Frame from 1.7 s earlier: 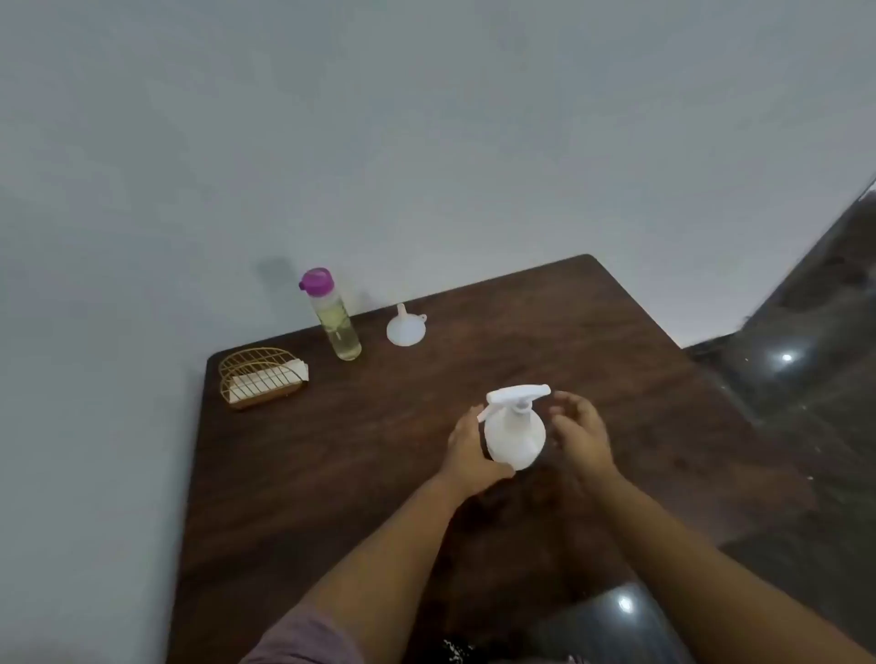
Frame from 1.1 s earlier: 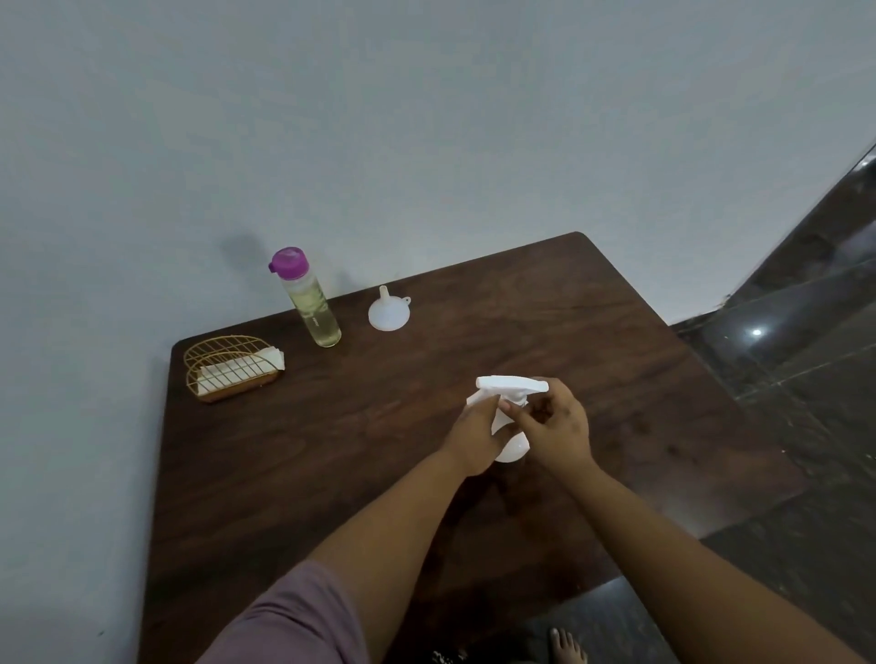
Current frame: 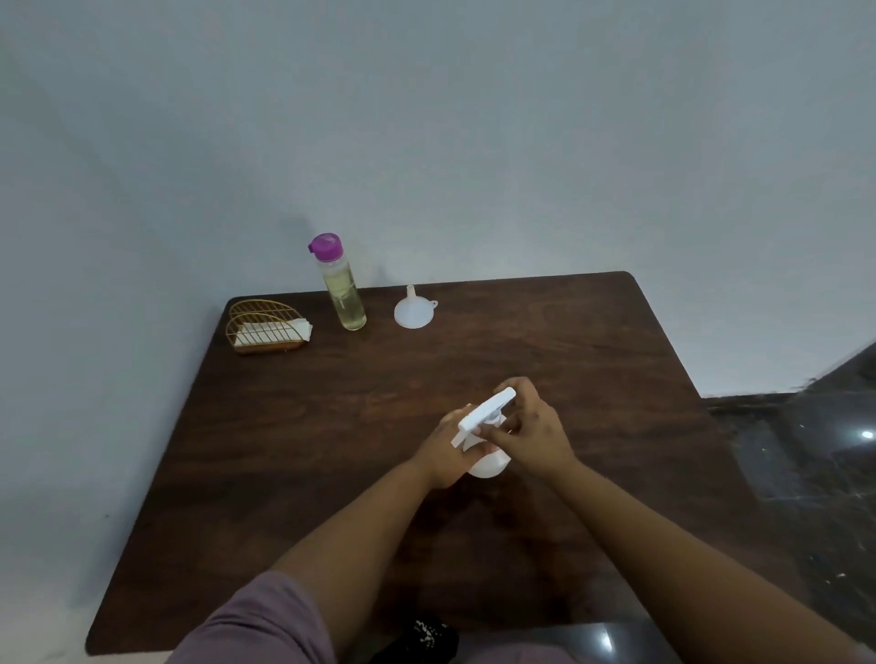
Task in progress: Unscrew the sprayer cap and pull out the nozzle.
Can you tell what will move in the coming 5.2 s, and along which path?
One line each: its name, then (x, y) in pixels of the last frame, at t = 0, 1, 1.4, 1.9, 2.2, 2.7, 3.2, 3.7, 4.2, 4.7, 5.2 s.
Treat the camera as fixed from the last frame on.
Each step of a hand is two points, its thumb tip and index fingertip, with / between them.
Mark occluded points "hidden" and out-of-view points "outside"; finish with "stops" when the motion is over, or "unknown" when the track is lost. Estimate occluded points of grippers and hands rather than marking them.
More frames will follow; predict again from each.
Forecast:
white trigger nozzle with tube: (489, 411) (490, 398) (488, 399) (488, 398) (489, 398) (530, 364) (590, 358) (645, 344) (648, 342) (656, 346) (661, 348)
left hand: (496, 441)/(491, 411) (499, 435)/(485, 408) (497, 436)/(487, 405) (495, 438)/(486, 405) (493, 436)/(487, 411) (500, 439)/(488, 408) (495, 441)/(478, 405) (491, 442)/(472, 405) (489, 435)/(476, 404) (494, 426)/(484, 399) (496, 416)/(482, 390)
right hand: (474, 427)/(494, 396) (483, 416)/(492, 401) (479, 420)/(494, 397) (479, 416)/(491, 398) (477, 424)/(488, 408) (504, 378)/(508, 344) (548, 361)/(578, 331) (591, 334)/(620, 320) (592, 334)/(623, 318) (600, 333)/(630, 318) (602, 333)/(629, 321)

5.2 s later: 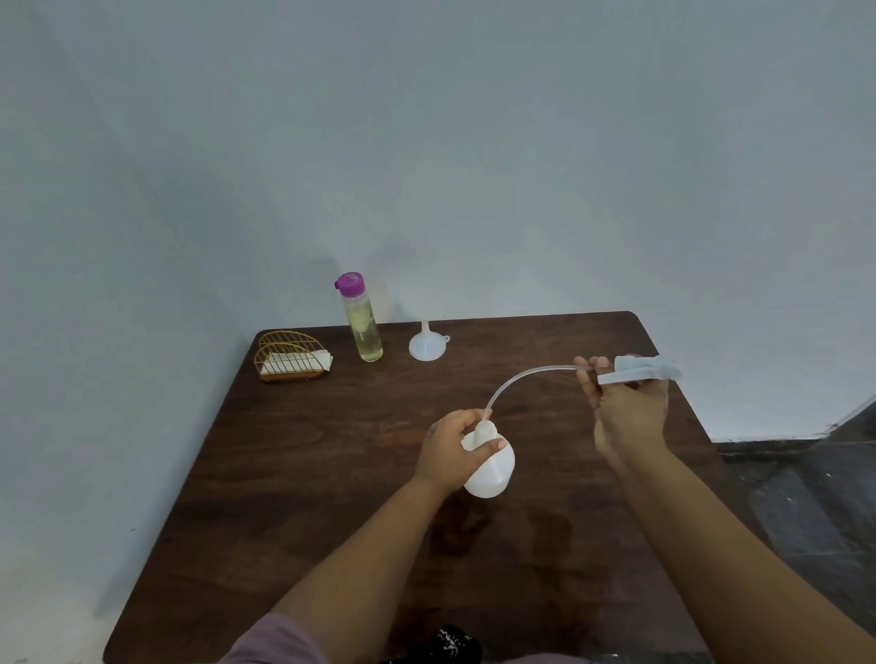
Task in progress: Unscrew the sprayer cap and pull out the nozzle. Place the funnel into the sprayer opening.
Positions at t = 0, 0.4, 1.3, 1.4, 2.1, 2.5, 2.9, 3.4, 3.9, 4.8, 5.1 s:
white trigger nozzle with tube: (645, 368) (649, 362) (697, 368) (685, 379) (615, 449) (608, 511) (605, 527) stops
left hand: (502, 438)/(489, 414) (496, 439)/(488, 415) (494, 420)/(476, 401) (508, 422)/(495, 422) (591, 457)/(594, 455) (575, 482)/(581, 480) (582, 501)/(584, 493) (575, 467)/(583, 453) (443, 393)/(445, 376) (413, 401)/(394, 377) (401, 353)/(387, 343)
right hand: (597, 359)/(623, 349) (600, 355)/(623, 346) (646, 355)/(660, 344) (643, 394)/(661, 379) (606, 446)/(611, 420) (635, 492)/(627, 486) (624, 519)/(625, 507) (599, 480)/(601, 462) (515, 391)/(516, 374) (477, 371)/(478, 355) (453, 338)/(459, 333)

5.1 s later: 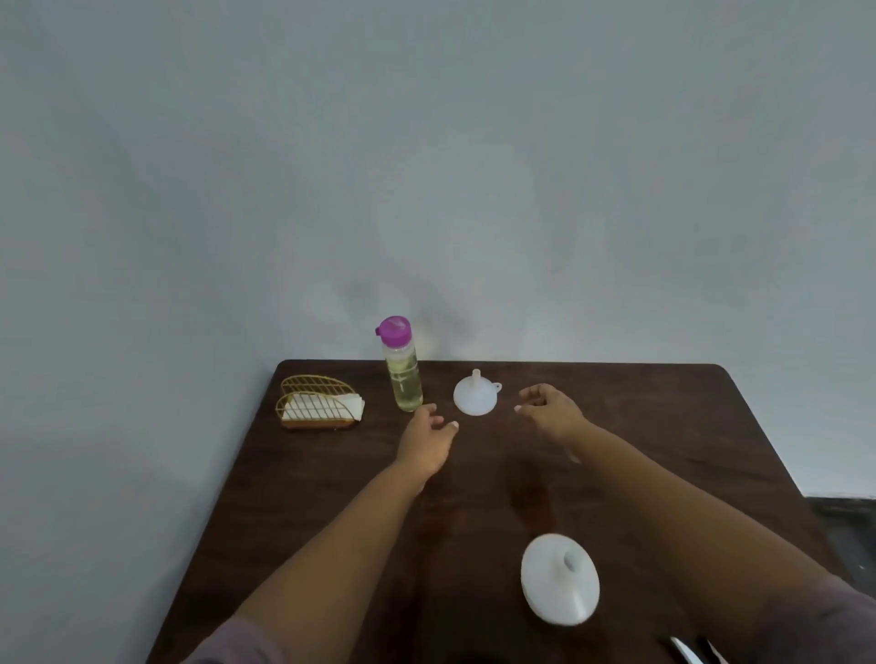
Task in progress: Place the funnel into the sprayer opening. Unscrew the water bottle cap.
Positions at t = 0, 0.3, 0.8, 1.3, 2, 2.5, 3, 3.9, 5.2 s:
white plastic funnel: (475, 394) (475, 394) (477, 394) (500, 398) (609, 507) (596, 538) (586, 550) (582, 531) (582, 531)
left hand: (453, 421)/(433, 402) (455, 406)/(440, 383) (461, 400)/(449, 385) (474, 391)/(476, 391) (589, 520)/(593, 528) (557, 537)/(574, 547) (546, 548)/(557, 533) (535, 576)/(535, 572) (408, 378)/(368, 348)
right hand: (516, 405)/(522, 396) (518, 383)/(526, 368) (501, 390)/(501, 388) (522, 379)/(519, 388) (647, 485)/(641, 471) (633, 526)/(621, 517) (620, 536)/(606, 536) (605, 570)/(592, 545) (438, 350)/(447, 319)

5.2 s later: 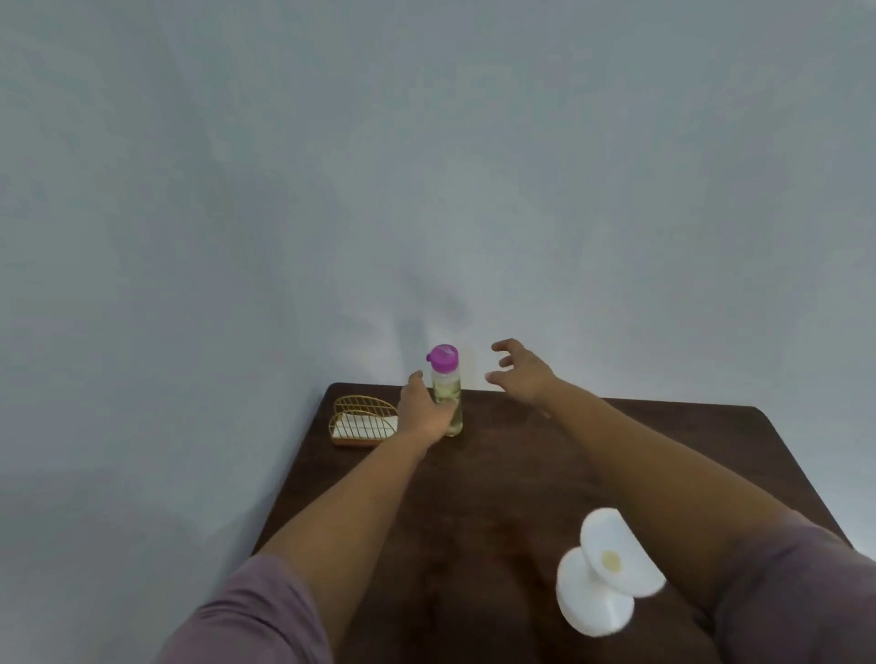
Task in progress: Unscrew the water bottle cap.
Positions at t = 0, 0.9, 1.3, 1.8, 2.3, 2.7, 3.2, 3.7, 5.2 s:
clear water bottle: (448, 401) (476, 509) (464, 597) (468, 593) (456, 590) stops
purple bottle cap: (443, 357) (461, 465) (448, 578) (455, 564) (428, 550) (435, 571) (446, 599) (433, 592) hidden
left hand: (456, 399)/(420, 371) (492, 500)/(481, 460) (479, 616)/(469, 560) (498, 596)/(484, 553) (455, 579)/(465, 568) (468, 602)/(480, 557) (466, 602)/(471, 544) (461, 605)/(470, 552) (462, 597)/(467, 546)
right hand: (486, 374)/(494, 347) (473, 493)/(464, 455) (428, 600)/(440, 547) (431, 559)/(469, 539) (423, 526)/(449, 543) (414, 527)/(447, 543) (445, 607)/(426, 580) (467, 611)/(433, 549) (412, 554)/(433, 517)

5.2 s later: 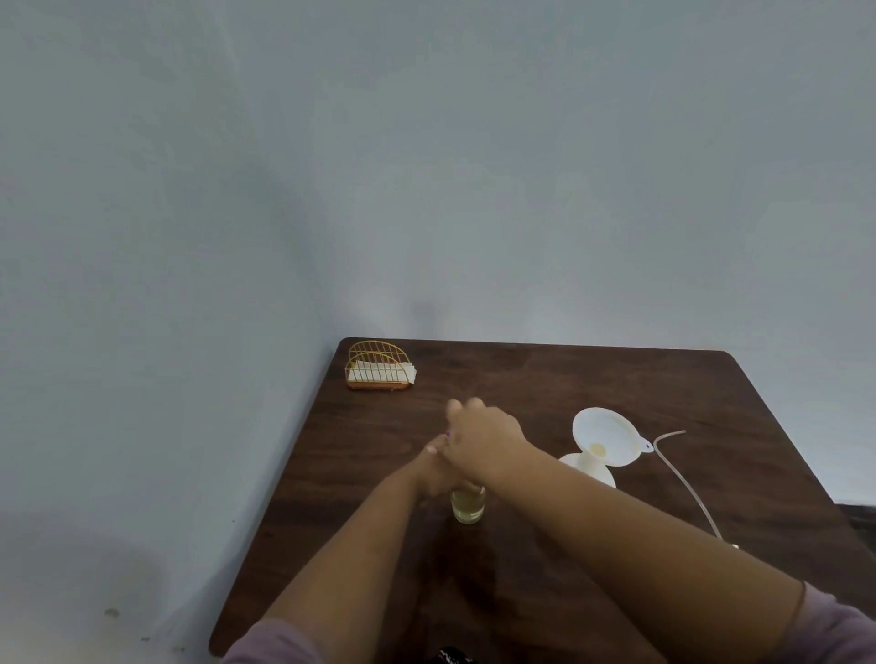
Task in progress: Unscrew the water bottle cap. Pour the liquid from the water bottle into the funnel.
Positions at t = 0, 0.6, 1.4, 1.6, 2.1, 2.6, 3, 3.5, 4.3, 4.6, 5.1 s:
clear water bottle: (468, 493) (467, 491) (466, 483) (468, 480) (468, 480) (467, 478) (494, 508) (615, 549) (717, 445) (702, 419) (672, 401)
purple bottle cap: hidden (455, 449) (477, 427) (500, 431) (667, 559) (670, 583) stops
left hand: (476, 484)/(478, 449) (478, 484)/(483, 444) (476, 491)/(483, 462) (476, 494)/(485, 459) (491, 491)/(480, 454) (489, 488)/(477, 453) (520, 517)/(511, 471) (649, 564)/(658, 492) (645, 487)/(577, 395) (648, 475)/(577, 397) (635, 469)/(583, 412)
right hand: (436, 439)/(451, 415) (470, 480)/(437, 426) (468, 452)/(465, 411) (483, 443)/(491, 403) (633, 553)/(679, 543) (644, 594)/(683, 567) (568, 559)/(606, 521) (587, 543)/(622, 500) (691, 464)/(695, 415) (664, 435)/(664, 398) (640, 422)/(630, 388)

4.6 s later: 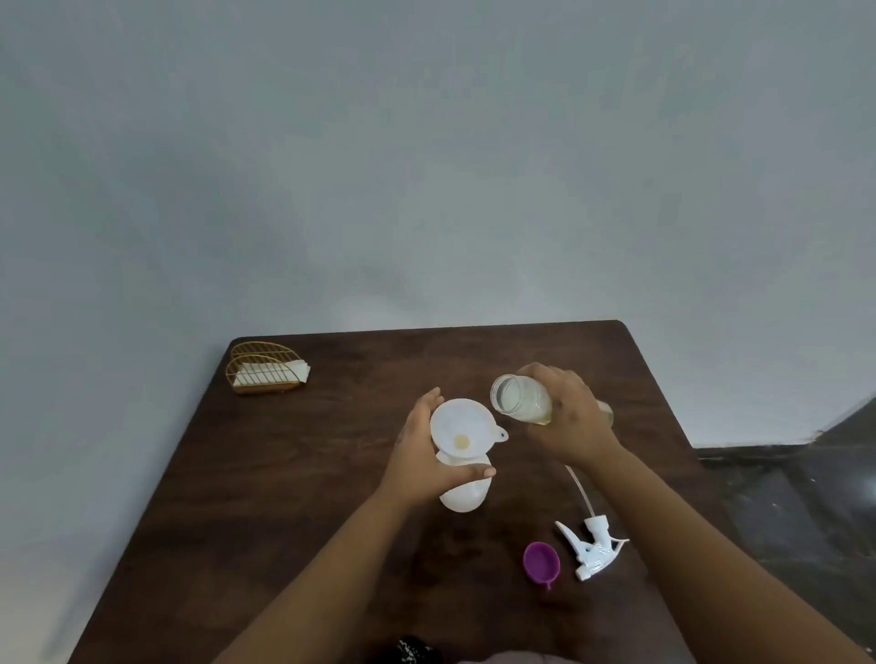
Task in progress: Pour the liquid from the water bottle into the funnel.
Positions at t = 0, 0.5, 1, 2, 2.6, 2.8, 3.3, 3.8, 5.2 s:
clear water bottle: (550, 404) (528, 386) (519, 386) (519, 380) (518, 379) (519, 377) (520, 373) stops
right hand: (518, 423)/(515, 385) (501, 410)/(488, 377) (490, 407)/(478, 383) (488, 403)/(477, 380) (488, 402)/(475, 382) (489, 400)/(477, 379) (492, 396)/(477, 373) (489, 396)/(476, 376) (499, 393)/(481, 375)

